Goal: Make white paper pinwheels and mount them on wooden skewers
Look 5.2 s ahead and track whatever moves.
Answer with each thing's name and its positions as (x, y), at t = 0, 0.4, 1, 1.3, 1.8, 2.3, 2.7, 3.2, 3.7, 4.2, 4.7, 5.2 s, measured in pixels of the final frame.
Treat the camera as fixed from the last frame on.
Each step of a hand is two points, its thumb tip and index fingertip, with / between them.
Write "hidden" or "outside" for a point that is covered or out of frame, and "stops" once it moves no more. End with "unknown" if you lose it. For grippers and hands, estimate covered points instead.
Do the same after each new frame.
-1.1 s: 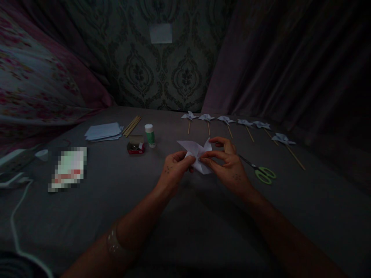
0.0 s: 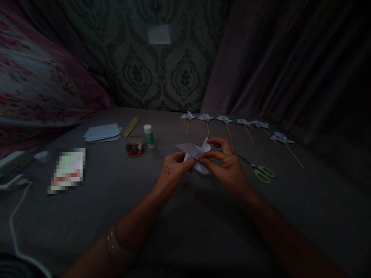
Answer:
right hand: (200, 158)/(199, 160) (199, 159)/(199, 161) (198, 160)/(201, 161) (199, 159)/(203, 154) (198, 157)/(207, 142) (198, 158)/(200, 154) (198, 159)/(200, 155) (198, 158)/(198, 157) (198, 159)/(197, 158) (198, 160)/(198, 160) stops

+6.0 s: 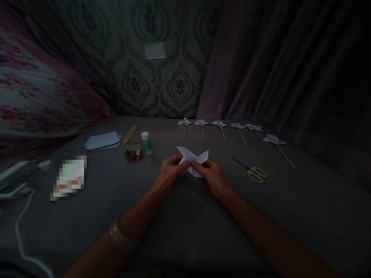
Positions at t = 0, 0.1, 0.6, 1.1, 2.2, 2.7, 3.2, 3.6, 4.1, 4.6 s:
white paper pinwheel: (192, 161) (192, 160) (194, 159) (198, 156) (199, 157) (197, 159) (197, 160) stops
left hand: (193, 162)/(190, 161) (193, 162)/(191, 160) (193, 161)/(192, 159) (197, 159)/(195, 161) (128, 140)/(128, 140) (101, 136)/(101, 137) (122, 142)/(124, 140) (126, 142)/(128, 142) stops
right hand: (192, 162)/(192, 161) (192, 162)/(192, 160) (192, 162)/(193, 160) (196, 158)/(198, 157) (199, 158)/(203, 158) (197, 160)/(200, 161) (196, 162)/(200, 163) stops

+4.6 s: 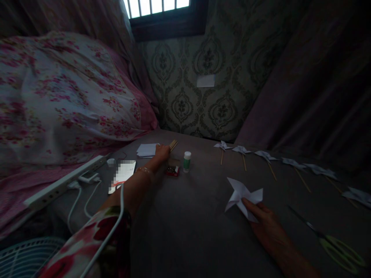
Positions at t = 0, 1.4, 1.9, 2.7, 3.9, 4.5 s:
white paper pinwheel: (242, 198) (265, 188) (281, 181) (272, 159) (290, 176) (287, 178)
wooden skewer: (171, 147) (216, 154) (228, 174) (229, 172) (252, 189) (250, 189)
left hand: (169, 153)/(169, 153) (216, 173)/(212, 171) (227, 195)/(224, 190) (226, 190)/(228, 192) (241, 209)/(243, 209) (239, 207)/(243, 209)
right hand: (242, 198)/(243, 201) (266, 190)/(266, 190) (284, 186)/(283, 186) (269, 160)/(268, 158) (290, 173)/(279, 176) (284, 171)/(282, 176)

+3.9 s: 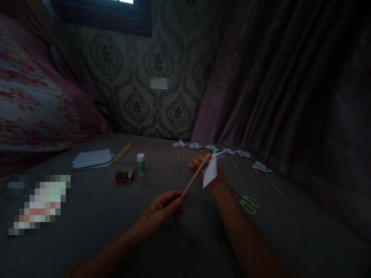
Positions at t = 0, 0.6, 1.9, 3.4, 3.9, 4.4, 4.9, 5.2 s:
white paper pinwheel: (213, 162) (211, 164) (209, 163) (192, 150) (189, 155) stops
wooden skewer: (193, 178) (192, 179) (193, 180) (181, 181) (179, 184) (179, 186) (179, 188) (177, 185)
left hand: (184, 198)/(189, 198) (183, 197)/(188, 198) (184, 198)/(189, 199) (180, 194)/(183, 193) (180, 195)/(182, 194) (179, 196)/(182, 195) (180, 198)/(183, 196) (177, 194)/(180, 195)
right hand: (211, 160)/(208, 163) (208, 159)/(209, 163) (206, 157)/(206, 162) (194, 153)/(193, 152) (190, 156)/(192, 157) stops

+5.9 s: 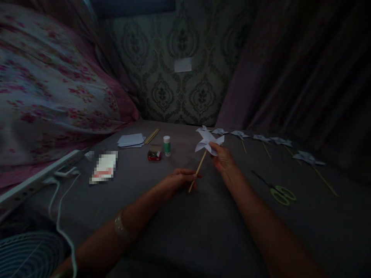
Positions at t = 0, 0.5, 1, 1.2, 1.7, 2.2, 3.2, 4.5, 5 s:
white paper pinwheel: (209, 142) (209, 140) (207, 142) (207, 142) (204, 141) (208, 139) (207, 139) (215, 143) (206, 134)
wooden skewer: (199, 168) (201, 168) (202, 170) (201, 169) (197, 169) (203, 172) (202, 172) (204, 172) (196, 155)
left hand: (199, 176)/(201, 178) (202, 177)/(204, 178) (205, 179)/(205, 180) (205, 176)/(204, 177) (201, 173)/(202, 170) (205, 178)/(206, 173) (204, 177)/(206, 173) (204, 177)/(207, 176) (196, 165)/(197, 161)
right hand: (208, 144)/(211, 142) (208, 141)/(211, 140) (206, 142)/(208, 141) (206, 143)/(208, 143) (209, 136)/(206, 141) (213, 148)/(218, 144) (205, 147)/(207, 150) (233, 148)/(230, 137) (234, 137)/(226, 119)

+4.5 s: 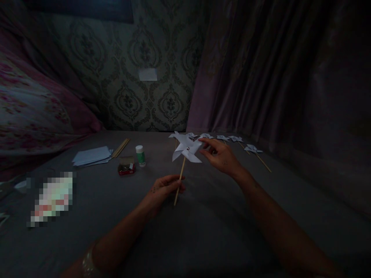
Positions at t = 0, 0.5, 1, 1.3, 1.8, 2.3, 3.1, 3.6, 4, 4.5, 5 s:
white paper pinwheel: (187, 148) (178, 140) (176, 139) (174, 136) (180, 141) (180, 141) (187, 144) (188, 145) (188, 145) (179, 140) (177, 140)
wooden skewer: (181, 176) (172, 161) (169, 160) (168, 161) (173, 166) (173, 167) (177, 169) (178, 169) (178, 170) (173, 167) (172, 167)
left hand: (182, 180)/(185, 178) (173, 170)/(173, 167) (170, 170)/(171, 168) (171, 171)/(171, 168) (175, 175)/(175, 171) (175, 175)/(176, 171) (178, 178)/(179, 174) (178, 178)/(179, 175) (178, 179)/(180, 176) (174, 175)/(177, 171) (174, 175)/(176, 171)
right hand: (202, 150)/(199, 141) (202, 140)/(193, 126) (202, 143)/(193, 127) (198, 148)/(190, 135) (203, 144)/(196, 130) (196, 155)/(189, 156) (196, 143)/(189, 139) (195, 145)/(191, 142) (195, 143)/(191, 142) (200, 145)/(191, 138) (195, 148)/(188, 147)

